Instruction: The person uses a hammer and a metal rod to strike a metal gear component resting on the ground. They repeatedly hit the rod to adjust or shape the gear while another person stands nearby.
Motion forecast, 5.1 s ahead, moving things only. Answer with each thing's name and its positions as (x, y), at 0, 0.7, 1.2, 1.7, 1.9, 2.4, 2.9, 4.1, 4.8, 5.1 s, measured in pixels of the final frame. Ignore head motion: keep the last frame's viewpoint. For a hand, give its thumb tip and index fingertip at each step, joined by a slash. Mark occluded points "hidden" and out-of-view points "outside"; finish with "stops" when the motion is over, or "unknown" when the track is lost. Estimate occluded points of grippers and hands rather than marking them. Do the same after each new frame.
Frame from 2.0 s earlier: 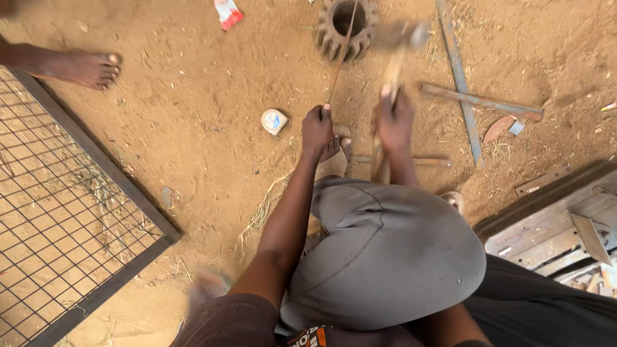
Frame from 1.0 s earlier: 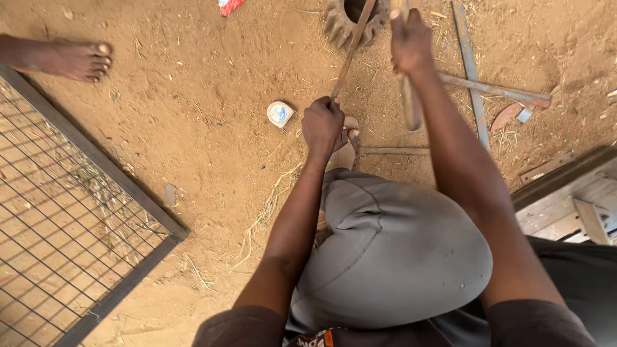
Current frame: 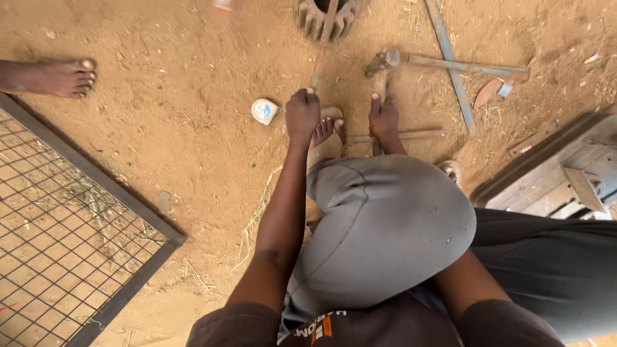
wooden-handled hammer: (379, 92) (384, 103) (384, 103) (387, 98) (389, 102) (402, 99) (395, 118) (374, 51) (391, 48) (391, 48)
rusty flat metal bar: (325, 37) (324, 45) (319, 42) (321, 26) (321, 55) outside hidden hidden hidden hidden
left hand: (312, 88)/(314, 97) (315, 53)/(339, 59) (309, 42)/(339, 48) (314, 38)/(330, 56) (321, 77)/(334, 90) (265, 77)/(272, 89) outside (297, 58)/(286, 47) (277, 69)/(271, 60) (281, 66)/(273, 57)
right hand: (378, 92)/(381, 99) (371, 115)/(385, 112) (368, 121)/(386, 121) (367, 130)/(385, 125) (369, 134)/(387, 129) (373, 134)/(389, 129) (379, 137)/(394, 132) (349, 94)/(343, 89) (348, 38)/(350, 29) (472, 20)/(476, 10)

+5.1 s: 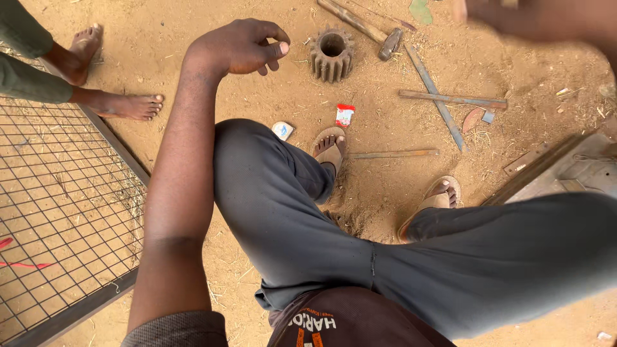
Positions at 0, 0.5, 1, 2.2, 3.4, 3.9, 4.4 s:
rusty flat metal bar: (392, 154) (392, 154) hidden (364, 101) (312, 32) outside outside
left hand: (287, 43)/(283, 36) (365, 33)/(360, 23) (406, 29)/(408, 10) (342, 100)/(346, 92) (319, 7)/(327, 17) outside outside
right hand: (462, 18)/(470, 10) (452, 130)/(440, 95) (461, 151)/(449, 111) (451, 210)/(464, 174) (402, 90)/(401, 63) unknown

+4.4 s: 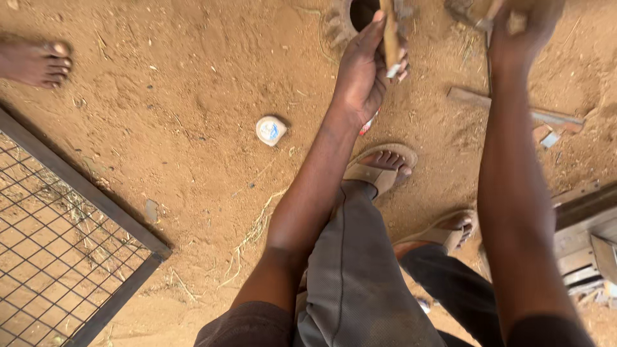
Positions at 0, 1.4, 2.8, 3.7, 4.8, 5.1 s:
wooden-handled hammer: hidden (445, 80) (445, 80) (473, 120) (458, 39) (463, 43)
rusty flat metal bar: (389, 21) (389, 43) (398, 52) (383, 51) (397, 28) (390, 47)
left hand: (376, 16)/(399, 30) (385, 56)/(388, 72) (395, 29)/(408, 45) (366, 110)/(368, 121) (368, 117)/(371, 139) (363, 130)/(364, 148)

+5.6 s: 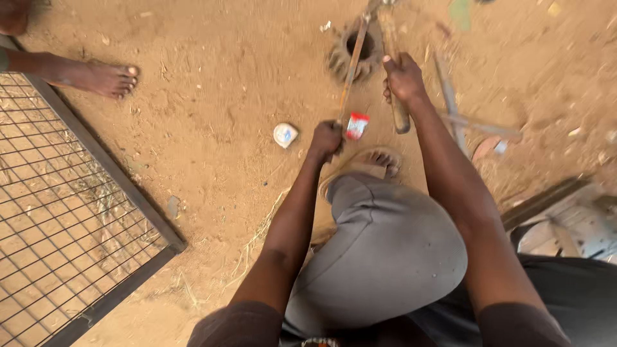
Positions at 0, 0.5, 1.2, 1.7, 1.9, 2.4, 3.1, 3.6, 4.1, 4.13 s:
wooden-handled hammer: (391, 53) (402, 50) (388, 50) (390, 55) (400, 50) (402, 78) (401, 122) stops
rusty flat metal bar: (353, 67) (355, 66) (357, 65) (354, 65) (355, 68) (356, 68) (366, 66) (371, 49) (370, 55) (370, 56)
left hand: (340, 121)/(341, 135) (336, 127)/(335, 131) (340, 119)/(341, 134) (337, 118)/(337, 133) (333, 120)/(331, 128) (335, 118)/(331, 128) (360, 94)/(363, 106) (366, 46)/(376, 59) stops
right hand: (387, 62)/(392, 66) (397, 55)/(410, 50) (380, 61)/(391, 59) (381, 61)/(386, 61) (396, 48)/(399, 54) (400, 82)/(400, 91) (394, 130)/(400, 132) stops

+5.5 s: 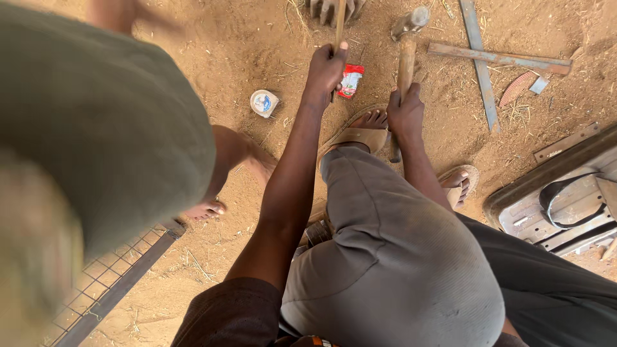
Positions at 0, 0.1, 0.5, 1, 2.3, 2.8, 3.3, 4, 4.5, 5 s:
wooden-handled hammer: (405, 77) (400, 82) (400, 69) (376, 30) (392, 77) (394, 79) (395, 82) (375, 17) outside (398, 26)
rusty flat metal bar: (340, 19) (334, 24) (330, 10) (332, 7) (335, 13) outside (337, 8) (346, 8) (343, 7) outside
left hand: (341, 44)/(343, 62) (336, 44)/(339, 59) (330, 36)/(328, 43) (333, 42)/(332, 41) (331, 52)/(344, 67) outside/(344, 7) (339, 41)/(352, 53) (340, 56)/(342, 66) (331, 83)/(333, 95) (326, 77)/(333, 91)
right hand: (396, 91)/(406, 93) (391, 94)/(401, 93) (393, 80)/(393, 81) (370, 28)/(375, 40) (387, 77)/(392, 85) (388, 83)/(393, 92) (390, 89)/(390, 102) (366, 18)/(372, 32) (377, 5)/(378, 19) (392, 35)/(393, 45)

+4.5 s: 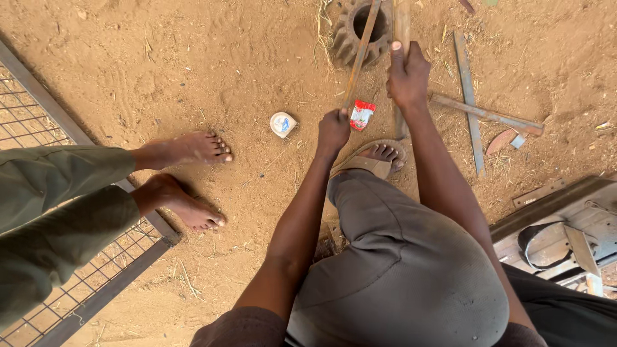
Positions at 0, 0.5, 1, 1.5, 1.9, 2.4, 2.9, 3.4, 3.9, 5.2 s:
wooden-handled hammer: (401, 39) (410, 64) (419, 122) (422, 114) (416, 119) (415, 122) (417, 59) (401, 42) (409, 23) (411, 34)
rusty flat metal bar: (364, 43) (359, 35) (362, 74) (352, 26) (359, 27) (367, 33) (364, 31) (364, 33) (359, 41) (369, 53)
left hand: (346, 106)/(346, 117) (343, 100)/(347, 113) (350, 41)/(348, 20) (326, 43)/(315, 43) (358, 33)/(367, 45) (363, 46)/(375, 54) (355, 89)/(358, 102) (349, 100)/(351, 114) (342, 110)/(345, 122) (347, 115)/(348, 126)
right hand: (396, 44)/(394, 56) (405, 70)/(404, 79) (416, 124)/(417, 136) (419, 115)/(416, 125) (411, 119)/(414, 131) (411, 121)/(412, 132) (408, 66)/(411, 56) (393, 44)/(393, 49) (401, 23)/(399, 32) (403, 21)/(411, 21)

